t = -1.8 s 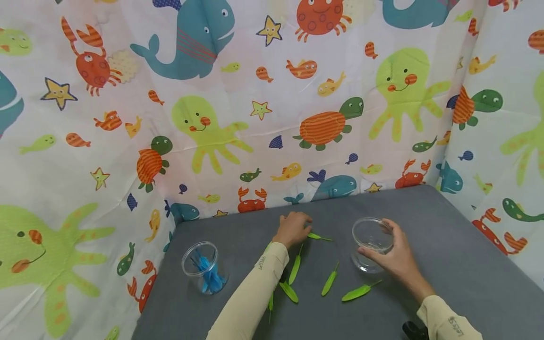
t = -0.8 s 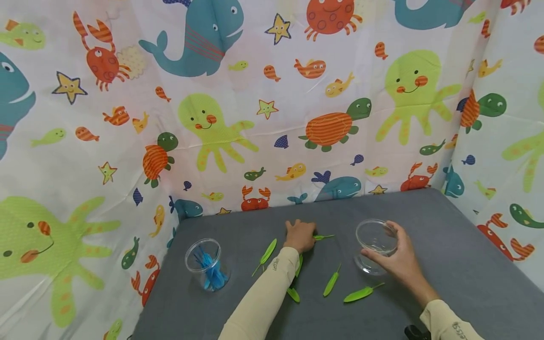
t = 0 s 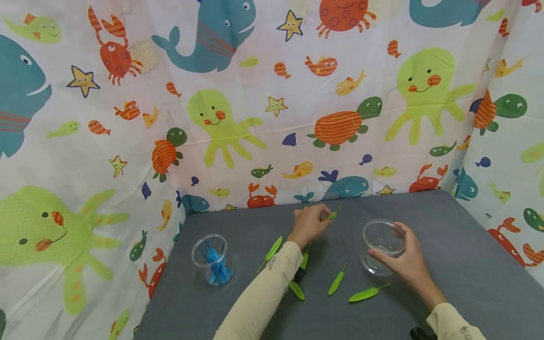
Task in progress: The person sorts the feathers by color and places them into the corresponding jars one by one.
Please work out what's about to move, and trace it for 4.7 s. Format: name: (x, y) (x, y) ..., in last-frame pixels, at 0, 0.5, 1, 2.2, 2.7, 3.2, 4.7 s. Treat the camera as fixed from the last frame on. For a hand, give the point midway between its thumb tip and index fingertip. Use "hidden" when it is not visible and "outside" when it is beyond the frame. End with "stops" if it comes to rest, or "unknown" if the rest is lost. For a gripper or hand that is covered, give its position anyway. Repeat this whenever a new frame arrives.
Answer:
green feather: (331, 217) (343, 215) (359, 215) (379, 244) (376, 254) stops
left hand: (332, 218) (347, 214) (365, 212) (382, 218) (353, 215) (311, 214) (282, 248)

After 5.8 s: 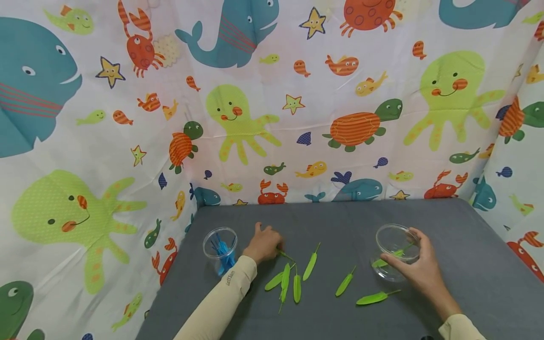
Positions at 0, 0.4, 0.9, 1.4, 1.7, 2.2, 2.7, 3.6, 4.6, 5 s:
green feather: (281, 252) (295, 241) (317, 232) (336, 227) (344, 228) (361, 225) (377, 222) (390, 227) (391, 267) (391, 267)
left hand: (283, 251) (299, 241) (323, 231) (342, 222) (350, 222) (363, 219) (378, 214) (391, 219) (369, 211) (359, 219)

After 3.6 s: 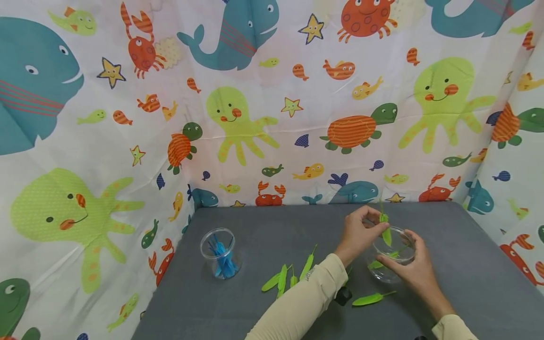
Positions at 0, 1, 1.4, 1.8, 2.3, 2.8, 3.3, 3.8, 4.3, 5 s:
green feather: (386, 229) (386, 269) stops
green feather: (369, 299) (369, 299) (369, 299) (369, 299) (369, 299) (381, 297) (383, 301) (387, 311) (378, 314) (368, 267)
left hand: (387, 220) (365, 212) (356, 219) (365, 256) (381, 291) (387, 298) (387, 300) (384, 307) (377, 309) (367, 267)

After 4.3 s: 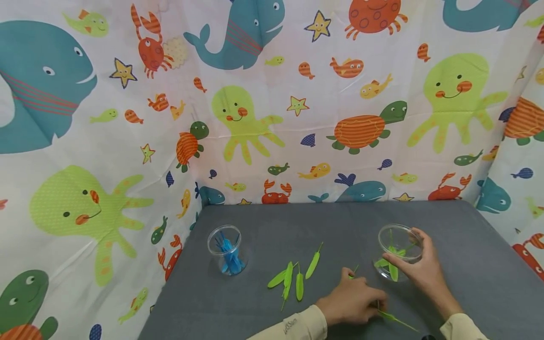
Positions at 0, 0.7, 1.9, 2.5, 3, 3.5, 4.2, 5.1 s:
green feather: (384, 314) (375, 267) (373, 240) (385, 225) (394, 224) (393, 262) (393, 262) hidden
left hand: (383, 309) (373, 267) (375, 241) (387, 227) (396, 225) (387, 221) (368, 225) (363, 234)

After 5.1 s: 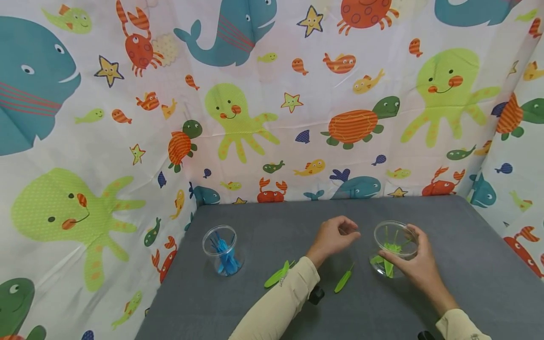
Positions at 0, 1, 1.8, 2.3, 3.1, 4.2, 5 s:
green feather: (343, 280) (342, 282) (351, 276) (355, 256) (365, 221) (385, 217) (392, 223)
left hand: (359, 232) (348, 270) (347, 277) (354, 255) (366, 223) (385, 220) (392, 225)

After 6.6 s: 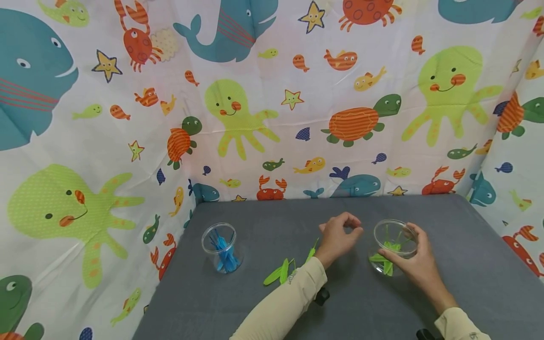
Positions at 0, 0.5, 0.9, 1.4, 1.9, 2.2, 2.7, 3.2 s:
left hand: (362, 226) (350, 226) (335, 229) (323, 236) (315, 247) (314, 258) stops

